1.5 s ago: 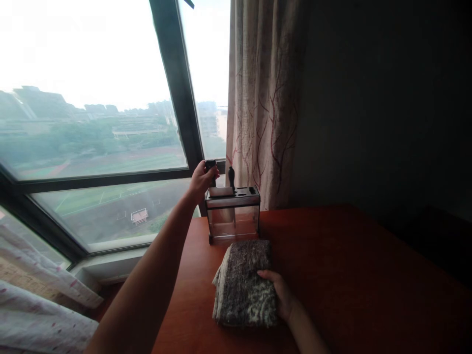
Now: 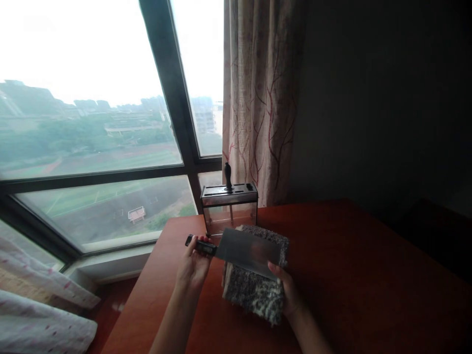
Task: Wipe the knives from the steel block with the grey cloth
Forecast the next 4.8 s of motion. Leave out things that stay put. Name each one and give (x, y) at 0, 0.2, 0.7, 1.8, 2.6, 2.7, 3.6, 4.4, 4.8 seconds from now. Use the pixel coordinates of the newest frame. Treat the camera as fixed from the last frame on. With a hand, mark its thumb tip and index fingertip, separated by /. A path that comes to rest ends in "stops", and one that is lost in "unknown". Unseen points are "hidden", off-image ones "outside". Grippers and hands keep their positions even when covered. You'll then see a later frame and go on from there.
grey patterned cloth: (254, 285) (258, 284) (259, 286) (260, 283) (260, 280) (260, 281) (258, 284) (265, 283) (257, 288)
black-handled cleaver: (239, 251) (241, 253) (238, 259) (260, 258) (256, 253) (263, 253) (262, 257) (258, 260) (261, 264)
left hand: (199, 239)/(196, 238) (198, 247)/(197, 237) (195, 255)/(206, 248) (222, 258)/(227, 258) (216, 265)/(222, 265) (221, 265)/(226, 266) (225, 264)/(228, 266) (220, 262)/(222, 262) (220, 263)/(222, 262)
right hand: (269, 263)/(257, 258) (274, 260)/(261, 256) (274, 261)/(259, 255) (281, 260)/(268, 256) (275, 259)/(266, 256) unknown

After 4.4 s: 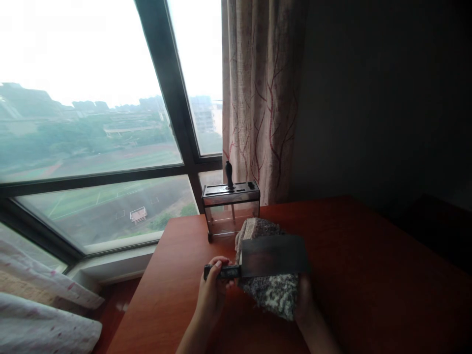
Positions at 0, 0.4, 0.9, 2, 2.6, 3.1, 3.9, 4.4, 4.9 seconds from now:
grey patterned cloth: (268, 282) (261, 287) hidden (261, 284) (273, 278) (276, 275) (279, 278) (282, 273) (291, 265)
black-handled cleaver: (261, 259) (264, 263) (260, 259) (264, 260) (255, 256) (251, 253) (255, 255) (251, 255) (249, 256)
left hand: (223, 262)/(225, 262) (223, 263)/(225, 262) (221, 261)/(222, 259) (224, 262)/(226, 261) (216, 259)/(218, 257) (213, 259)/(214, 256) (214, 260)/(215, 256) (211, 262)/(222, 254) (219, 263)/(222, 258)
right hand: (291, 257)/(274, 254) (280, 261)/(267, 256) unknown

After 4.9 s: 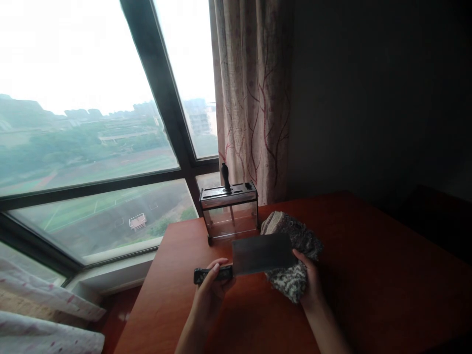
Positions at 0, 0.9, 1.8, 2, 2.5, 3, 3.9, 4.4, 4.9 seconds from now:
grey patterned cloth: (292, 264) (251, 252) (258, 253) (257, 255) (267, 245) (251, 251) (266, 247) (256, 249) (279, 236)
black-handled cleaver: (250, 257) (212, 278) (211, 274) (211, 276) (236, 257) (205, 278) (234, 259) (216, 275) (245, 250)
left hand: (220, 266)/(223, 261) (225, 266)/(234, 260) (221, 264)/(231, 257) (224, 266)/(233, 260) (220, 266)/(230, 258) (221, 267)/(227, 254) stops
right hand: (294, 249)/(285, 242) (250, 285)/(241, 256) (251, 287)/(246, 256) (243, 291)/(237, 257) (263, 269)/(253, 239) (242, 286)/(229, 255) (265, 273)/(250, 243) (254, 275)/(240, 247) (280, 254)/(273, 228)

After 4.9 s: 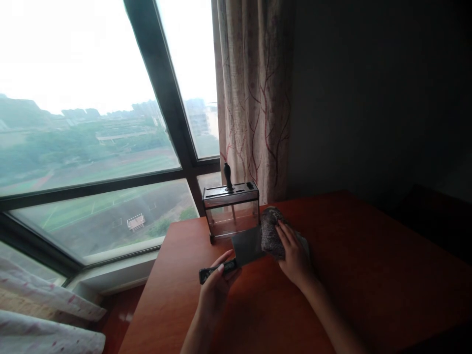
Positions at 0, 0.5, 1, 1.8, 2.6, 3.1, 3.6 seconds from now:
grey patterned cloth: (280, 234) (288, 257) (277, 264) (287, 253) (285, 252) (258, 265) (281, 267)
black-handled cleaver: (248, 248) (249, 245) (250, 244) (257, 244) (256, 243) (259, 242) (267, 253)
left hand: (223, 266)/(228, 252) (218, 264)/(223, 253) (222, 263)/(225, 259) (233, 266)/(239, 257) (229, 262)/(237, 259) (229, 265)/(233, 260) (232, 267)/(240, 263)
right hand: (282, 252)/(275, 226) (301, 246)/(289, 246) (299, 246)/(272, 243) (300, 242)/(283, 233) (299, 244)/(285, 237) (276, 248)/(262, 249) (301, 247)/(291, 246)

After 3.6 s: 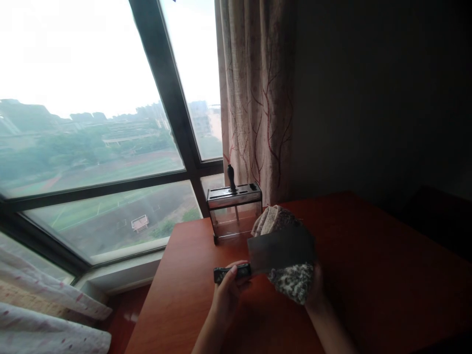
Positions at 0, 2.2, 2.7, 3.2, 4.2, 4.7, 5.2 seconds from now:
grey patterned cloth: (285, 267) (306, 248) (294, 255) (287, 252) (267, 269) (294, 255) (316, 229)
black-handled cleaver: (270, 254) (255, 245) (259, 242) (262, 241) (268, 241) (271, 243) (264, 246)
left hand: (236, 267)/(243, 264) (228, 262)/(231, 256) (230, 264)/(233, 257) (237, 264)/(240, 254) (247, 270)/(246, 268) (247, 269)/(248, 262) (240, 268)/(241, 259)
right hand: (304, 248)/(295, 246) (306, 254)/(307, 246) (301, 248)/(294, 243) (291, 252)/(289, 246) (276, 260)/(263, 260) (303, 249)/(299, 246) (312, 237)/(311, 232)

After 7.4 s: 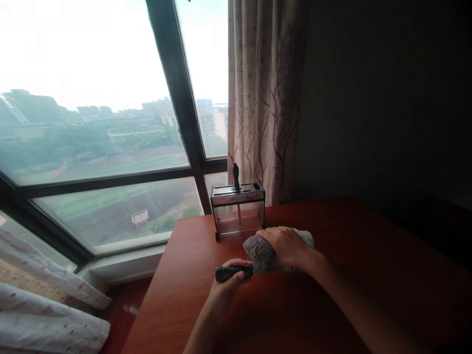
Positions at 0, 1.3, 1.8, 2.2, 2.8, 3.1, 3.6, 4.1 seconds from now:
grey patterned cloth: (269, 252) (268, 249) (282, 247) (282, 251) (276, 254) (273, 251) (279, 248) (279, 248)
black-handled cleaver: (240, 270) (239, 268) (252, 258) (255, 260) (246, 270) (248, 263) (252, 257) (251, 256)
left hand: (245, 273)/(244, 264) (234, 263)/(244, 263) (230, 261)/(241, 262) (236, 262)/(246, 263) (227, 261)/(243, 260) stops
right hand: (265, 263)/(256, 239) (254, 273)/(255, 242) (272, 264)/(272, 241) (269, 264)/(270, 245) (260, 270)/(263, 251) (261, 267)/(262, 247) (266, 263)/(268, 244) (268, 259)/(272, 243)

